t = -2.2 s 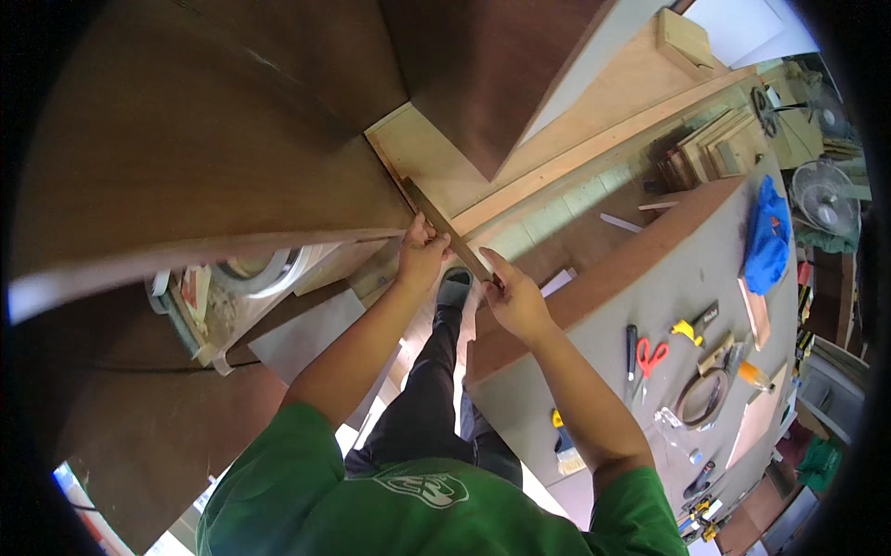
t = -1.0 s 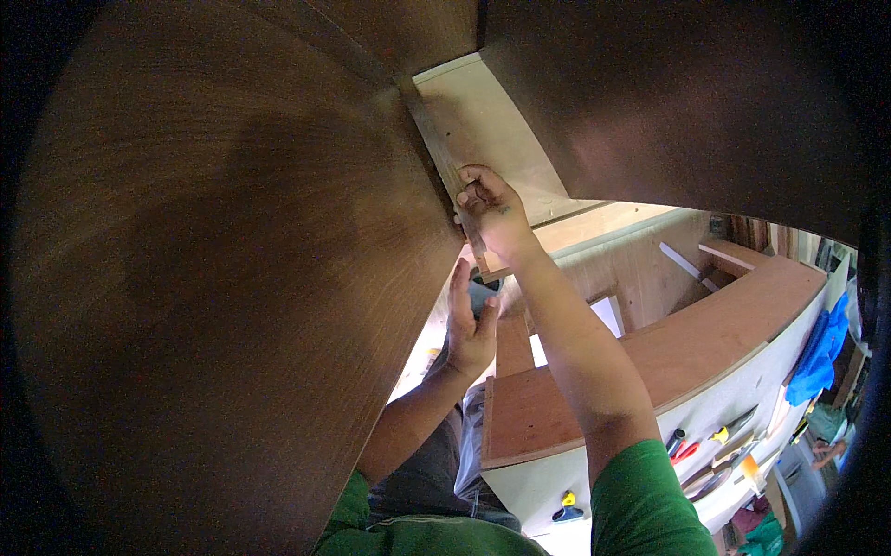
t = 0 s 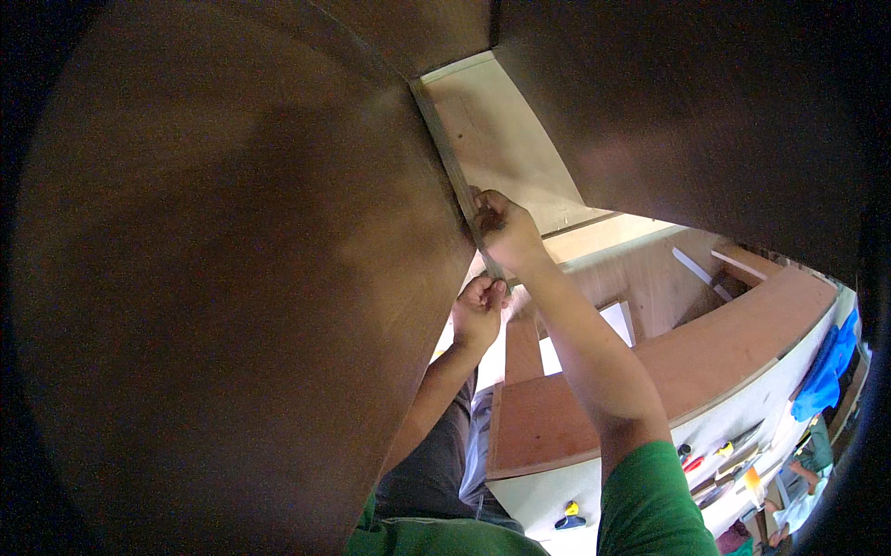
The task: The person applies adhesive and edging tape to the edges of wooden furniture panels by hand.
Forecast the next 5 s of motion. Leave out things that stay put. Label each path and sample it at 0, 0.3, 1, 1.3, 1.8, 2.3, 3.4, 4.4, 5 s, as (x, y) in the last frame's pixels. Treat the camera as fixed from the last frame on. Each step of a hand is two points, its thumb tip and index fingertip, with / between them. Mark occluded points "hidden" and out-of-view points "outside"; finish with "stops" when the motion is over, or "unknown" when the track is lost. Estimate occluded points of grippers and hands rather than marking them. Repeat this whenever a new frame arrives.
left hand: (502, 282)/(501, 287) (498, 292)/(498, 294) (511, 302)/(511, 305) (500, 300)/(499, 300) (498, 308)/(496, 307) (494, 310)/(492, 309) (493, 296)/(492, 300) (500, 298)/(497, 302) (499, 301)/(495, 303)
right hand: (481, 215)/(475, 200) (474, 200)/(469, 199) (409, 103)/(411, 109) (433, 98)/(429, 99) (425, 111)/(418, 95) (427, 108)/(429, 100) (434, 106)/(433, 102) (426, 99)/(438, 98) (431, 109)/(437, 98)

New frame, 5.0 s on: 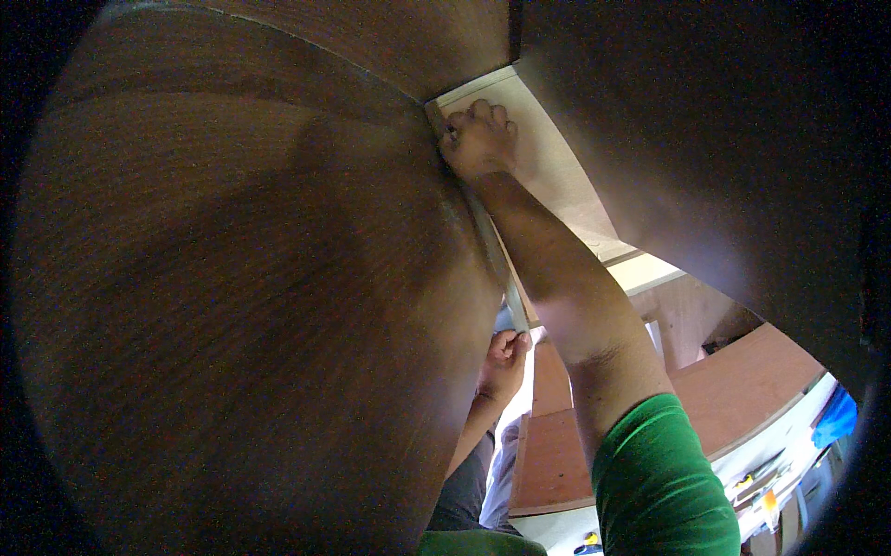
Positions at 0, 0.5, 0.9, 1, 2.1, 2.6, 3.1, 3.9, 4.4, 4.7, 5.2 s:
brown wood-grain edging strip: (479, 215) (479, 216) (483, 217) (479, 216) (480, 214) (478, 212) (476, 213) (473, 211) (483, 224) (487, 230) (491, 234)
left hand: (526, 336)/(522, 336) (525, 338)/(522, 336) (526, 338)/(525, 338) (524, 338)/(523, 338) (525, 338)/(524, 339) (524, 338)/(522, 336) (523, 339)/(521, 338) (520, 331)/(515, 325) (510, 309)/(513, 316) (515, 308)/(518, 309) (509, 283)/(507, 290)
right hand: (448, 131)/(454, 118) (449, 131)/(452, 115) (450, 133)/(455, 118) (448, 132)/(453, 116) (448, 130)/(452, 117) (450, 130)/(452, 121) (449, 135)/(445, 122) (497, 173)/(496, 149) (536, 304)/(539, 306) (521, 317)/(521, 324) (521, 310)/(523, 322)

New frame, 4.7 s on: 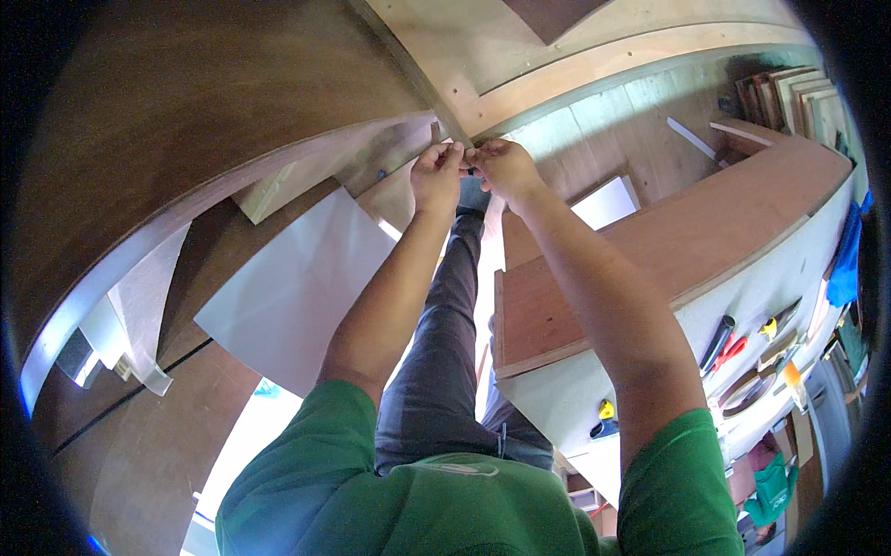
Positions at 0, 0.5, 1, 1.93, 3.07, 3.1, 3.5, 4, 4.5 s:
left hand: (458, 145)/(463, 149) (446, 119)/(447, 129) (440, 117)/(440, 133) (441, 109)/(444, 114) (439, 108)/(446, 118) (438, 107)/(446, 118) (439, 108)/(445, 125) (440, 108)/(447, 116) (448, 108)/(446, 131)

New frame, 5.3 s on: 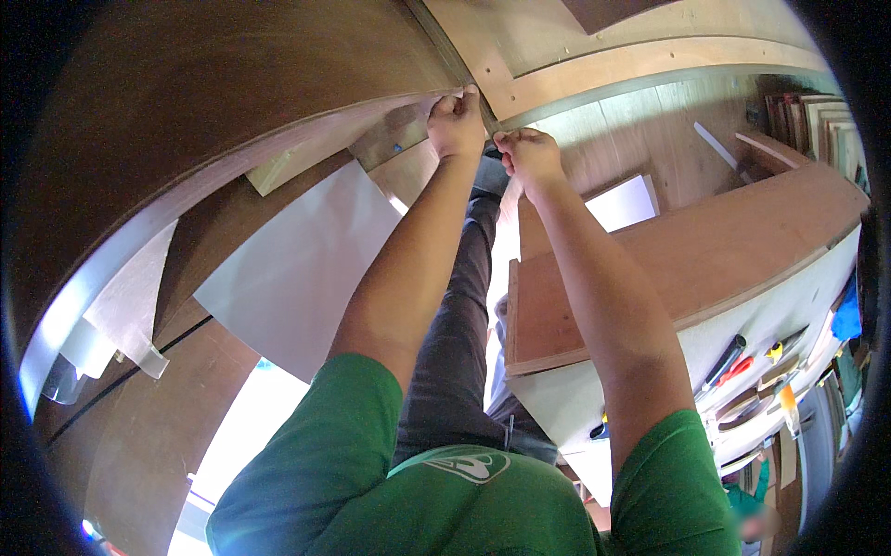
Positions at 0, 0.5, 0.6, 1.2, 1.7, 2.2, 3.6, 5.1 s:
brown wood-grain edging strip: (448, 53) (446, 49) (446, 49) (440, 42) (440, 47) (440, 40) (440, 35) (454, 63)
left hand: (474, 88)/(467, 112) (470, 81)/(466, 92) (473, 87)/(468, 99) (470, 89)/(477, 108) (471, 97)/(475, 101) (456, 102)/(460, 94) (489, 115)/(488, 112) (471, 102)/(470, 112)
right hand: (494, 135)/(503, 145) (500, 135)/(506, 146) (506, 139)/(508, 147) (472, 70)/(456, 45) (467, 81)/(465, 68) (453, 120)/(450, 101) (449, 125)/(454, 94) (495, 142)/(500, 149)

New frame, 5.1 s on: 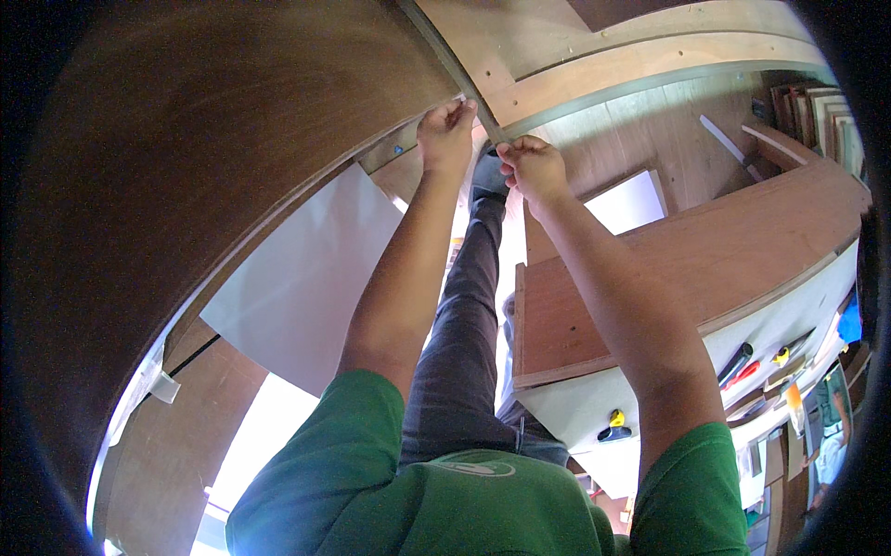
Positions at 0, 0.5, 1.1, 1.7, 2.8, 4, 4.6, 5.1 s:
brown wood-grain edging strip: (451, 64) (453, 65) (448, 62) (445, 55) (453, 64) (488, 95) (485, 95) (468, 81)
left hand: (470, 104)/(470, 114) (471, 101)/(470, 112) (469, 102)/(468, 112) (473, 108)/(471, 113) (469, 104)/(472, 106) (490, 110)/(483, 113) (496, 117)/(486, 122) (489, 112)/(472, 106)
right hand: (497, 145)/(502, 153) (508, 148)/(512, 160) (474, 71)/(476, 47) (478, 75)/(490, 37) (481, 75)/(495, 35) (515, 136)/(514, 139) (509, 136)/(508, 137) (540, 154)/(545, 158)

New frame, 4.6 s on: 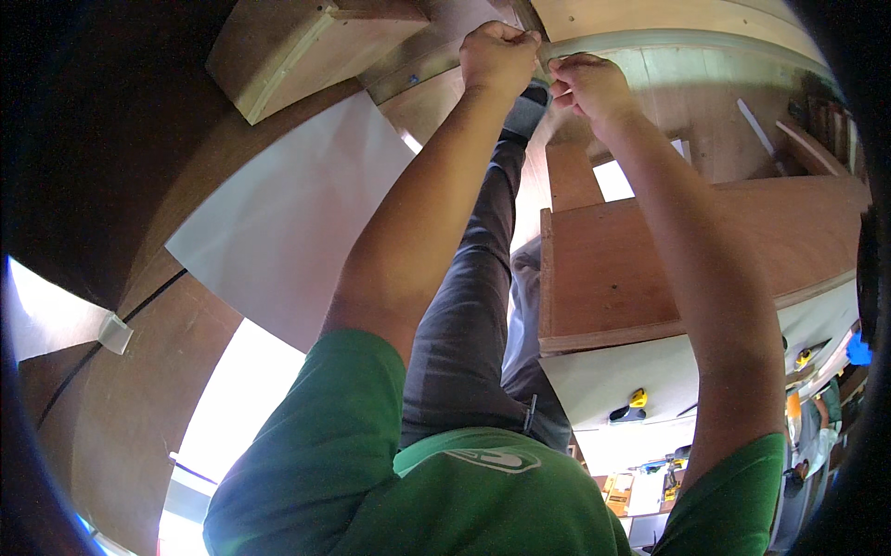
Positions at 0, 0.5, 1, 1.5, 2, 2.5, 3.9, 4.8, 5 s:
brown wood-grain edging strip: (528, 15) outside outside outside outside outside outside hidden hidden
left hand: (538, 41)/(524, 46) (532, 33)/(511, 26) (536, 50)/(520, 52) (524, 40)/(516, 47) (541, 58)/(528, 62) (529, 58)/(512, 46) outside outside outside
right hand: (552, 62)/(549, 64) (586, 86)/(589, 92) (631, 149)/(627, 140) (717, 244)/(725, 243) (729, 246)/(736, 242) (721, 244)/(725, 243) (719, 249)/(723, 245) (718, 254)/(726, 255) (718, 255)/(725, 254)

